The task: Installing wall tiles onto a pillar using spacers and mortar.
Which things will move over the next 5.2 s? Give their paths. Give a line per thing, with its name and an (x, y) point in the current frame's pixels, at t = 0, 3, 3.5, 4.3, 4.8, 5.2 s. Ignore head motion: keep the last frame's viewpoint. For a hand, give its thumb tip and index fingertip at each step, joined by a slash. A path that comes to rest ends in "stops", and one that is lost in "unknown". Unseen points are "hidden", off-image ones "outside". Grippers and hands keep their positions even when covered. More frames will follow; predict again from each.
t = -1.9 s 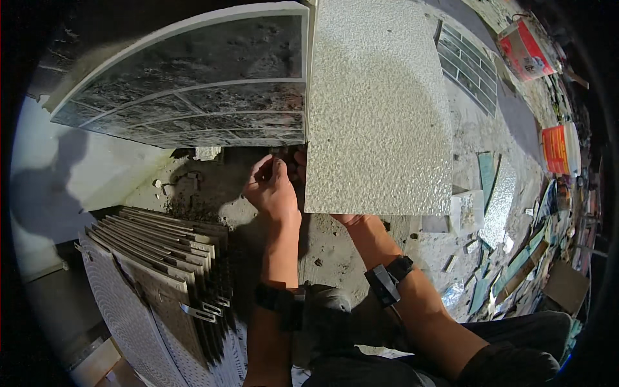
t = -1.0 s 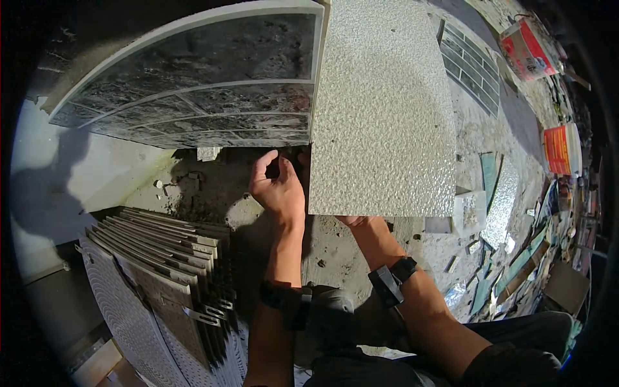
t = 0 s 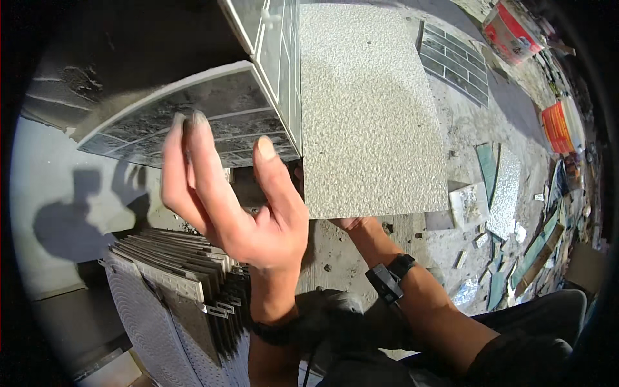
left hand: (260, 135)/(201, 109) (277, 191)/(272, 186) (302, 249)/(287, 237) (194, 155)/(199, 114) (146, 241)/(140, 232) (155, 241)/(152, 235)

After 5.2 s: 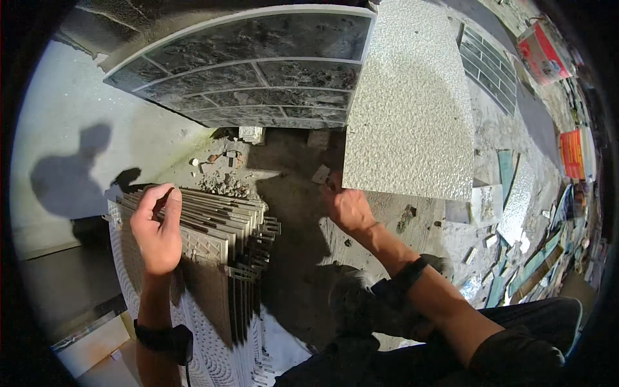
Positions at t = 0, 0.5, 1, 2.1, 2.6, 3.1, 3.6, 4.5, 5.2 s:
small grey tile shard: (321, 174) (321, 174) (321, 174) (321, 174) (321, 174) (318, 145) (320, 141) hidden hidden
small thin tile spacer: hidden (323, 187) (307, 188) (291, 182) (313, 180) hidden hidden hidden hidden
left hand: (176, 193)/(172, 187) (197, 189)/(190, 178) (291, 161)/(304, 152) (298, 181)/(287, 177) (328, 186)/(310, 177) (321, 157)/(308, 146) (326, 156)/(314, 142) (322, 168)/(306, 160) (316, 145)/(304, 136)
right hand: (330, 200)/(326, 188) (323, 177)/(322, 185) (320, 188)/(317, 186) (347, 188)/(348, 192) (356, 187)/(354, 189) (358, 184)/(355, 188) (356, 187)/(355, 188) (370, 176)/(360, 177) (385, 149)/(363, 138)

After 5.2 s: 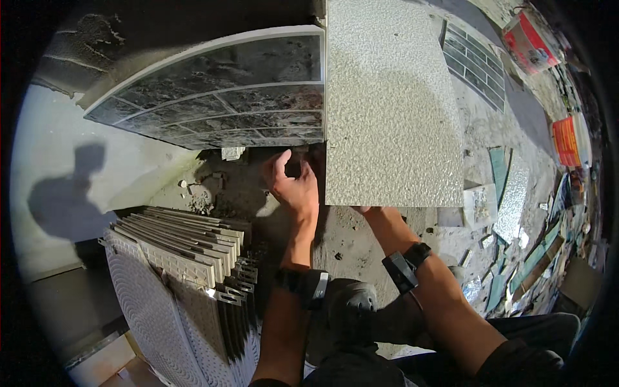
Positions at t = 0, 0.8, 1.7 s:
right hand: (371, 159)/(348, 149) (363, 156)/(339, 142) (367, 155)/(341, 137)

